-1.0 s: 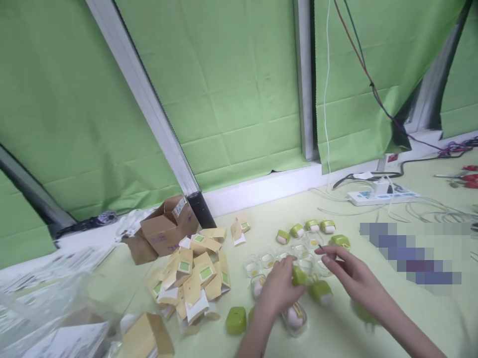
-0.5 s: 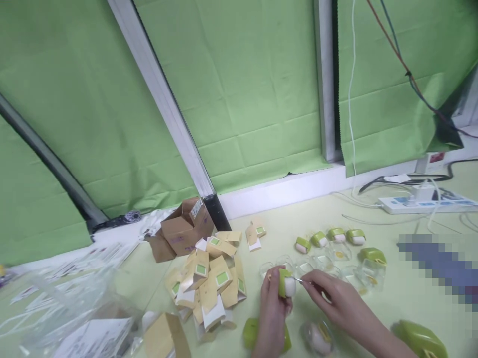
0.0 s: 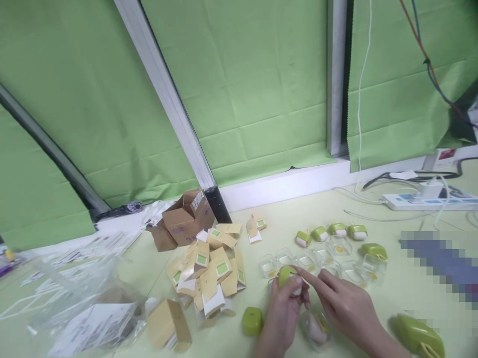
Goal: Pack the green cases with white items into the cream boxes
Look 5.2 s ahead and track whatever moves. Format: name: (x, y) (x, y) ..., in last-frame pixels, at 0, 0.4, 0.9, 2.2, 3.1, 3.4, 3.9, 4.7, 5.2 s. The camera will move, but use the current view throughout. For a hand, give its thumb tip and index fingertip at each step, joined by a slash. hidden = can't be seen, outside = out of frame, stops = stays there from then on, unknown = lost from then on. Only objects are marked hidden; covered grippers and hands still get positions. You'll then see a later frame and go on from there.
small red-handled screwdriver: (310, 282) (311, 281) hidden hidden (281, 260) (275, 248) (280, 254) (325, 282) (321, 289)
green case: (287, 276) (286, 274) (267, 263) (278, 277) (273, 262) (248, 261) (242, 287) (242, 302) (242, 302)
green case: (354, 317) (354, 317) (354, 317) (354, 317) (354, 317) (354, 317) (354, 317) (298, 284) (301, 287)
white rounded item: (297, 286) (296, 280) (277, 263) hidden hidden hidden (267, 266) stops
white rounded item: (354, 316) (354, 316) (354, 316) (354, 316) (354, 316) (354, 316) (354, 316) (297, 281) (306, 296)
left hand: (300, 279)/(297, 278) (307, 285)/(296, 272) (258, 256)/(264, 256) (268, 265)/(277, 266) (269, 267)/(272, 253) (237, 260)/(242, 249) (274, 295)/(274, 281) (290, 269)/(289, 260) (301, 283)/(298, 276)
right hand: (325, 286)/(297, 270) (321, 285)/(299, 271) (273, 264)/(275, 259) (287, 277)/(280, 278) (273, 269)/(284, 278) (264, 257)/(265, 261) (277, 256)/(275, 252) (331, 286)/(322, 288) (326, 295)/(314, 291)

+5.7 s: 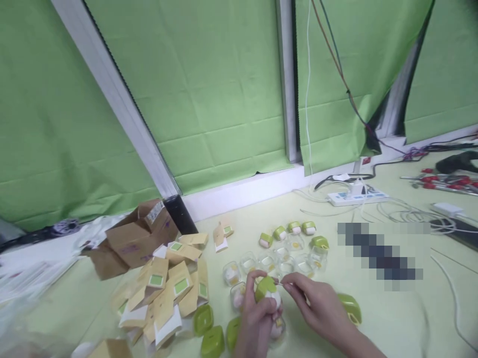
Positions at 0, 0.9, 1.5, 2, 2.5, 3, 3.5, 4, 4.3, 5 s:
small red-handled screwdriver: (285, 284) (278, 289) (258, 282) (263, 292) (257, 290) (252, 257) (260, 262) (307, 245) (337, 254) (275, 280)
green case: (265, 289) (252, 287) (244, 294) (247, 302) (243, 294) (244, 315) (245, 338) outside stops
green case: (349, 308) (349, 308) (349, 308) (349, 308) (349, 308) (349, 308) (349, 308) (348, 310) (322, 292) (256, 281)
white rounded item: (274, 298) (266, 286) hidden hidden hidden (279, 299) (259, 268) (248, 265) stops
left hand: (274, 299)/(261, 275) (250, 282)/(249, 272) (234, 281)/(246, 271) (237, 287)/(253, 279) (239, 291)/(243, 276) unknown
right hand: (292, 283)/(285, 286) (259, 294)/(261, 282) (267, 282)/(271, 292) (262, 295)/(267, 305) (250, 292)/(253, 301) (249, 260)/(252, 259) (259, 276)/(259, 271) (297, 250)/(300, 259) (330, 257)/(328, 264) (274, 280)/(279, 293)

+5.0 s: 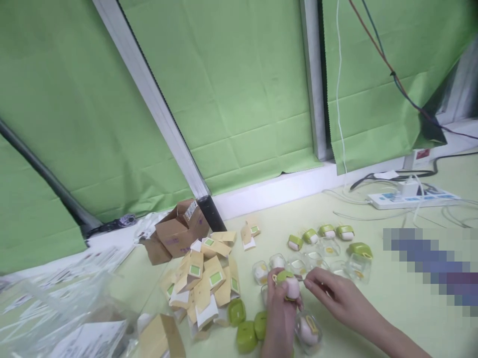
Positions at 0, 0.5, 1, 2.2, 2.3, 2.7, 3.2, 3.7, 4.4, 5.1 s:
small red-handled screwdriver: (308, 281) (309, 283) (314, 287) (295, 281) (297, 280) (300, 275) (298, 266) (304, 277) (306, 256) (304, 255)
green case: (286, 280) (291, 283) (289, 281) (285, 284) (285, 284) (286, 276) (269, 275) (293, 280) (301, 300) (302, 297)
green case: (295, 242) (295, 242) (295, 242) (295, 242) (295, 242) (295, 242) (295, 242) (295, 242) (295, 242) (278, 250)
white rounded item: (293, 288) (301, 294) (302, 286) (297, 262) stops
white rounded item: (294, 246) (294, 246) (294, 246) (294, 246) (294, 246) (294, 246) (294, 246) (294, 246) (294, 246) (282, 251)
left hand: (285, 279)/(281, 271) (299, 285)/(285, 268) (289, 278)/(286, 274) (275, 270)/(284, 269) (275, 269)/(287, 270) (286, 279)/(285, 268) (264, 269)/(268, 262) (288, 284)/(288, 271) (306, 301)/(306, 283) (273, 238)/(278, 235)
right hand: (307, 282)/(312, 295) (314, 287)/(311, 293) (298, 292)/(299, 287) (301, 290)/(300, 296) (298, 292)/(298, 299) (291, 282)/(300, 297) (290, 274)/(293, 279) (295, 288)/(309, 291) (298, 258)/(305, 263) (308, 260)/(300, 256)

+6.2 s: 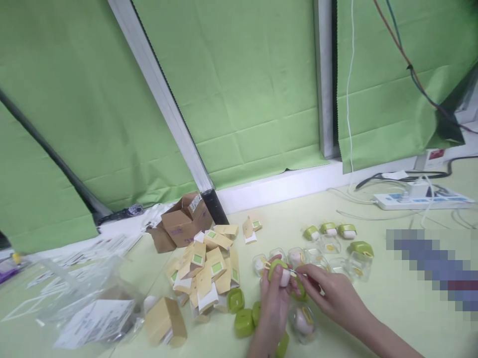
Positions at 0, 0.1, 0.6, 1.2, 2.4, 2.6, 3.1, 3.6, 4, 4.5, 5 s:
small red-handled screwdriver: (300, 274) (299, 272) (305, 264) (315, 255) (308, 268) (309, 272) (317, 260) (312, 267) (309, 273) (303, 281) (303, 282)
green case: (277, 271) (277, 270) (274, 267) (277, 268) (288, 271) (298, 272) (324, 302) (323, 311) stops
green case: (311, 233) (311, 233) (311, 233) (311, 233) (311, 233) (311, 233) (311, 233) (308, 231) (292, 269) (286, 273) (282, 278)
white rounded item: (285, 277) (286, 276) (282, 272) (320, 263) hidden hidden (315, 275) stops
white rounded item: (314, 236) (314, 236) (314, 236) (314, 236) (314, 236) (314, 236) (314, 236) (306, 255) (296, 276) (290, 282) (291, 286)
left hand: (280, 265)/(279, 256) (285, 268)/(280, 257) (286, 269)/(271, 253) (270, 258)/(273, 252) (284, 267)/(286, 260) (294, 275)/(293, 265) (336, 313)/(332, 292) (323, 302)/(320, 281) (279, 265)/(287, 260) (275, 268)/(283, 266) (289, 276)/(287, 274)
right hand: (302, 277)/(297, 279) (303, 277)/(295, 276) (302, 269)/(300, 268) (316, 264)/(316, 258) (297, 277)/(301, 281) (296, 277)/(311, 291) (320, 265)/(329, 271) (303, 225)/(304, 219) (294, 254)/(294, 261) (305, 286)/(308, 295) (311, 288)/(301, 283)

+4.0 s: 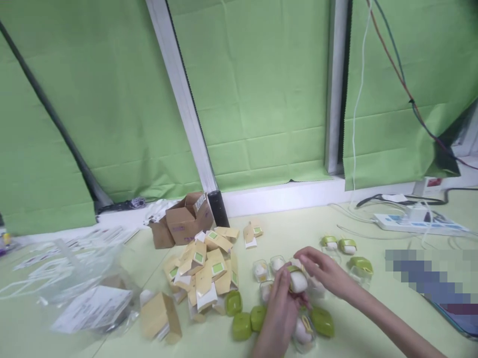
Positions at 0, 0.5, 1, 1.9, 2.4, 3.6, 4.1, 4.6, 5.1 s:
small red-handled screwdriver: (311, 280) (306, 287) (305, 288) (321, 290) (316, 252) (315, 272) (313, 272) (316, 257) hidden
green case: (295, 274) (289, 277) (286, 281) (294, 282) (282, 272) (297, 279) (299, 278) (265, 293) (260, 310)
green case: (241, 325) (241, 325) (241, 325) (241, 325) (241, 325) (241, 325) (241, 325) (245, 314) (249, 304)
white rounded item: (298, 282) (292, 287) (293, 291) (303, 293) (313, 259) stops
white rounded item: (332, 247) (332, 247) (332, 247) (332, 247) (332, 247) (332, 247) (332, 247) (332, 247) (321, 252)
left hand: (284, 268)/(290, 265) (280, 271)/(286, 270) (293, 280)/(290, 278) (304, 286)/(284, 273) (275, 270)/(279, 267) (290, 275)/(290, 267) (298, 280)/(293, 269) (267, 297)/(260, 282) unknown
right hand: (298, 259)/(297, 267) (308, 292)/(309, 302) (313, 295)/(303, 290) (301, 289)/(302, 293) (314, 255)/(313, 255) (310, 279)/(312, 286) (300, 281)/(307, 291) (316, 255)/(321, 263) (325, 238)/(326, 234)

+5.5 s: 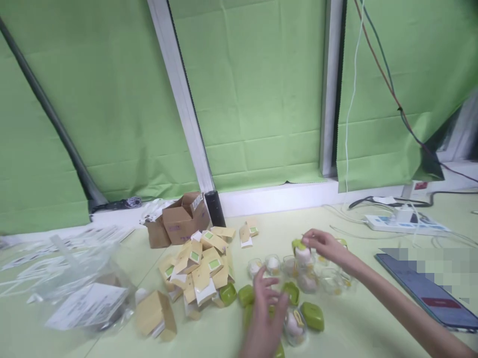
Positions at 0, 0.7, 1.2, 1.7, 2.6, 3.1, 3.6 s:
small red-handled screwdriver: hidden (296, 279) (296, 282) (309, 283) (326, 230) (324, 249) (298, 274)
green case: (300, 246) (276, 271) (279, 277) (282, 277) (270, 273) (272, 275) (280, 272)
white rounded item: (303, 256) (282, 281) (288, 286) (291, 286) (324, 235) (323, 253) (321, 254)
left hand: (276, 293)/(264, 271) (275, 269)/(276, 269) (289, 278)/(272, 265) (294, 281)/(273, 264) (272, 270)/(268, 264) (267, 268)/(271, 265) (275, 268)/(279, 270)
right hand: (301, 238)/(302, 244) (298, 281)/(299, 288) (297, 285)/(295, 293) (296, 277)/(291, 278) (322, 233)/(326, 240) (323, 253)/(323, 251) (299, 280)/(303, 291)

